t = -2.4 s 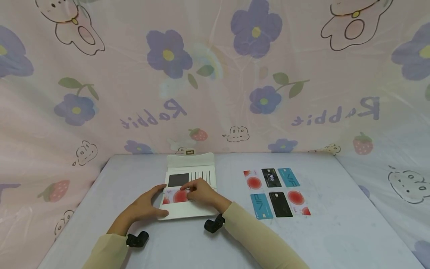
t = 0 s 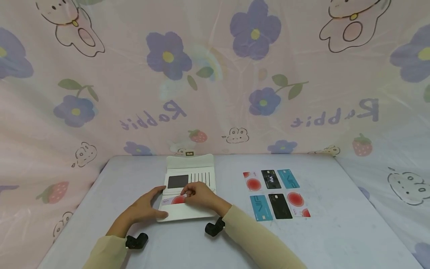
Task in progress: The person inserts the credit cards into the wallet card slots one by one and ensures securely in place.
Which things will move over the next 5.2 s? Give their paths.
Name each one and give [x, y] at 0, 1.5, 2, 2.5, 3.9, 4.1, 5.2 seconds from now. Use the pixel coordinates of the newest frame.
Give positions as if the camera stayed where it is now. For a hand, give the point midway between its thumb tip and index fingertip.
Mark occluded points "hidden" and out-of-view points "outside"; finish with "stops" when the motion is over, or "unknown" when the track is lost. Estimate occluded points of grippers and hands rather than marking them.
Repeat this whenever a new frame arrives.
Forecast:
right hand: [184, 199] [185, 203] [185, 204] [186, 198] [218, 190] [222, 189] [251, 199]

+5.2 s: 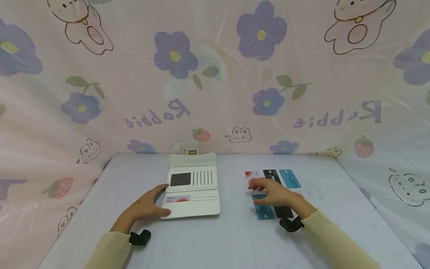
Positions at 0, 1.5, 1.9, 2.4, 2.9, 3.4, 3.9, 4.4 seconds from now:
blue VIP credit card: [263, 208] [263, 208] [263, 207] [262, 205] [265, 202] [261, 201] [256, 198] [247, 193]
right hand: [254, 197] [259, 206] [259, 205] [259, 202] [262, 191] [262, 190] [258, 189] [252, 186]

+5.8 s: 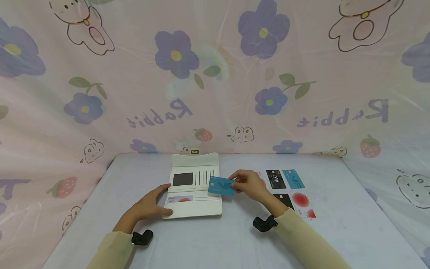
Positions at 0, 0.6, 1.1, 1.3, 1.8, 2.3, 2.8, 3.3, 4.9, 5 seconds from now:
blue VIP credit card: [222, 186] [212, 184] [208, 186] [207, 185] [207, 188] [207, 190] stops
right hand: [232, 184] [224, 185] [219, 185] [219, 186] [218, 189] stops

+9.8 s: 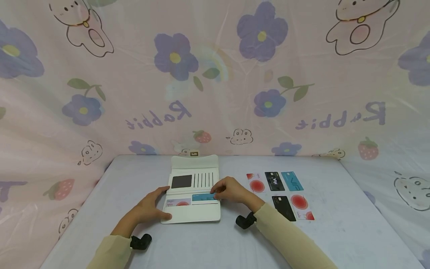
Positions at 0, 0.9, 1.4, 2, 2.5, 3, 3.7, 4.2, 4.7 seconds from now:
right hand: [214, 198] [214, 198] [214, 198] [218, 196] [227, 195] [239, 193] [252, 193] [264, 193] [275, 199]

